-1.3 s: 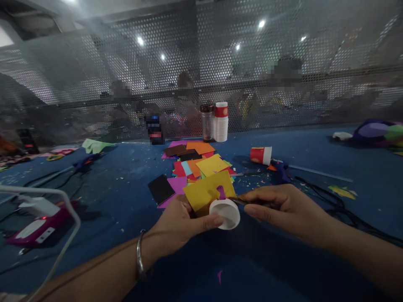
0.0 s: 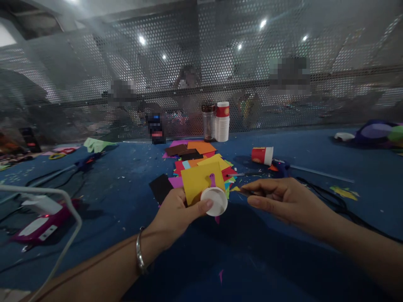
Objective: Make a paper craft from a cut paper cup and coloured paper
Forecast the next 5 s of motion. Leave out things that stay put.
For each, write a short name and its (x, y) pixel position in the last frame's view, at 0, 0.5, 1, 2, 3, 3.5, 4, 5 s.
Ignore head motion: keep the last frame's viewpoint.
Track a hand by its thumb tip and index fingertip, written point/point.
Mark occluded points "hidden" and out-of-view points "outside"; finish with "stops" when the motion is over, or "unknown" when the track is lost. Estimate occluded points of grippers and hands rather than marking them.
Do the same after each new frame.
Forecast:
cut paper cup with yellow paper attached: (211, 193) (220, 204) (222, 214) (219, 208) (224, 210) (226, 220) (226, 218) (224, 214)
small metal scissors: (246, 192) (245, 197) (242, 213) (238, 206) (238, 207) (240, 210) (240, 211) hidden
left hand: (217, 200)/(213, 197) (222, 214)/(197, 167) (219, 217)/(229, 202) (212, 211)/(222, 203) (212, 215)/(227, 208) (213, 221)/(233, 219) (214, 224)/(232, 207) (225, 222)/(222, 200)
right hand: (243, 201)/(234, 196) (242, 208)/(228, 195) (241, 226)/(226, 211) (238, 209)/(238, 215) (237, 211)/(239, 220) (236, 219)/(240, 223) (237, 221)/(241, 227) (237, 213)/(247, 224)

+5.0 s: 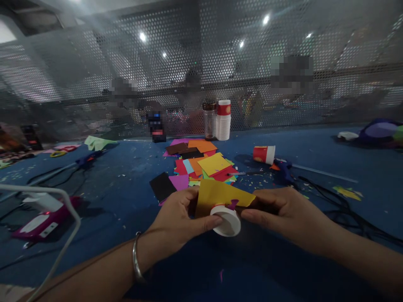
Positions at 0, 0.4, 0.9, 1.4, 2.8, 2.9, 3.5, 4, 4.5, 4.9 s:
cut paper cup with yellow paper attached: (225, 213) (226, 215) (226, 215) (226, 215) (223, 210) (222, 210) (224, 213) (225, 212) (216, 203) (219, 202)
left hand: (226, 221)/(223, 199) (227, 222)/(223, 201) (228, 223)/(224, 200) (228, 226)/(226, 204) (227, 220)/(222, 200) (228, 221)/(222, 201) (230, 225)/(222, 211) (227, 228)/(224, 207) (219, 206)/(221, 195) (220, 208)/(219, 194)
right hand: (239, 213)/(249, 224) (237, 213)/(239, 221) (237, 214)/(238, 222) (237, 214)/(238, 221) (238, 210)/(236, 217) (238, 211)/(237, 218) (237, 212)/(237, 219) (238, 211)/(239, 217) (240, 214)/(241, 213) (239, 211)/(250, 215)

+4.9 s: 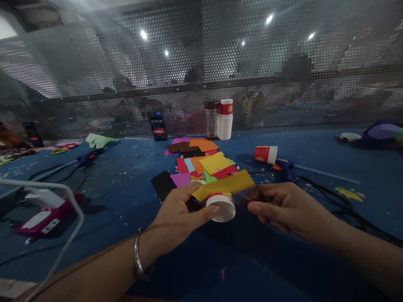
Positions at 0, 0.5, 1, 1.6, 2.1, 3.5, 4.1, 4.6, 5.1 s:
cut paper cup with yellow paper attached: (221, 201) (218, 197) (220, 201) (221, 201) (216, 199) (224, 206) stops
left hand: (222, 207)/(221, 193) (221, 201)/(220, 189) (225, 205)/(225, 191) (226, 205)/(226, 190) (218, 202)/(219, 190) (230, 214)/(231, 195) (227, 213)/(226, 197) (232, 215)/(232, 195) (231, 215)/(230, 197)
right hand: (242, 210)/(253, 215) (245, 205)/(244, 207) (240, 211)/(239, 214) (241, 211)/(239, 213) (243, 204)/(244, 212) (240, 215)/(232, 212) (243, 212)/(229, 201) (243, 211)/(229, 206) (244, 212)/(236, 216)

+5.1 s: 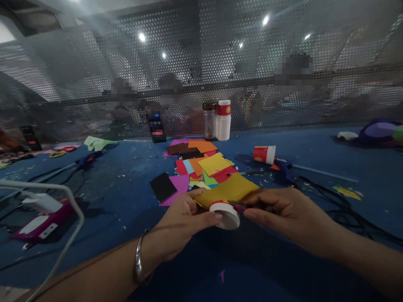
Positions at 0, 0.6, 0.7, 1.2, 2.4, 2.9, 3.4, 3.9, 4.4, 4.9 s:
left hand: (229, 217)/(229, 198) (229, 216)/(230, 198) (229, 215)/(231, 198) (228, 217)/(231, 199) (231, 221)/(232, 200) (229, 220)/(230, 200) (226, 213)/(221, 202) (226, 213)/(223, 203) (228, 214)/(225, 206) (228, 214)/(226, 206)
right hand: (242, 213)/(235, 217) (239, 218)/(229, 213) (240, 217)/(228, 210) (239, 214)/(227, 210) (239, 212)/(234, 218) (241, 209)/(241, 221) (242, 207)/(248, 219) (244, 206)/(247, 217) (242, 210)/(252, 222) (241, 210)/(248, 221)

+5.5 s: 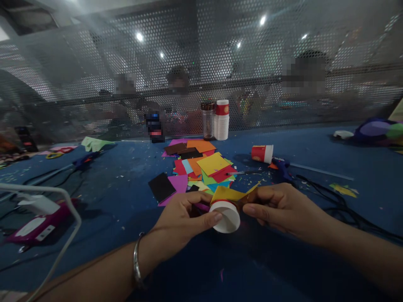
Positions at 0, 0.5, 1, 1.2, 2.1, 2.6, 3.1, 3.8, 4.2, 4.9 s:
left hand: (227, 216)/(225, 207) (227, 218)/(221, 205) (226, 214)/(216, 203) (225, 214)/(215, 202) (226, 215)/(221, 205) (223, 207)/(220, 202) (229, 214)/(221, 209) (227, 215)/(216, 204) (225, 212)/(217, 203) (228, 218)/(220, 211)
right hand: (239, 210)/(243, 219) (239, 207)/(245, 220) (240, 207)/(244, 219) (240, 209)/(243, 219) (239, 210)/(246, 222) (240, 208)/(249, 223) (240, 207)/(254, 222) (241, 206)/(256, 221) (240, 204)/(248, 216) (240, 205)/(250, 218)

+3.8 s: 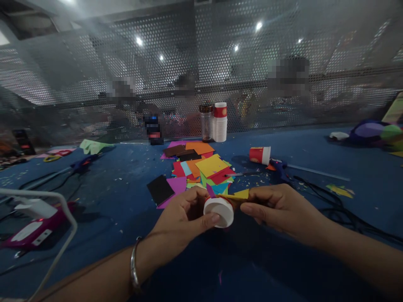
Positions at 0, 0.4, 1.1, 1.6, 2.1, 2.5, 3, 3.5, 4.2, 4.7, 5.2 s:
cut paper cup with yellow paper attached: (219, 210) (218, 208) (221, 211) (221, 211) (221, 212) (222, 212) (223, 213) (224, 216) (220, 212) (213, 218) (216, 234)
small metal scissors: (237, 204) (238, 201) (236, 200) (237, 201) (236, 204) (237, 206) (237, 206) (237, 205) (238, 193) (241, 188) (238, 198)
left hand: (225, 216)/(214, 205) (223, 214)/(215, 204) (226, 219)/(218, 212) (225, 218)/(224, 210) (222, 217)/(223, 200) (224, 219)/(226, 206) (224, 219)/(227, 198) (226, 220)/(228, 201) (220, 214)/(217, 202) (204, 222)/(212, 202) (206, 235)/(229, 221)
right hand: (238, 207)/(253, 222) (238, 206)/(246, 217) (238, 207)/(248, 219) (237, 206)/(251, 220) (239, 208)/(257, 223) (239, 209)/(242, 220) (238, 210)/(245, 221) (237, 209)/(240, 219) (236, 200)/(234, 203) (235, 198)/(234, 194) (230, 207)/(221, 195)

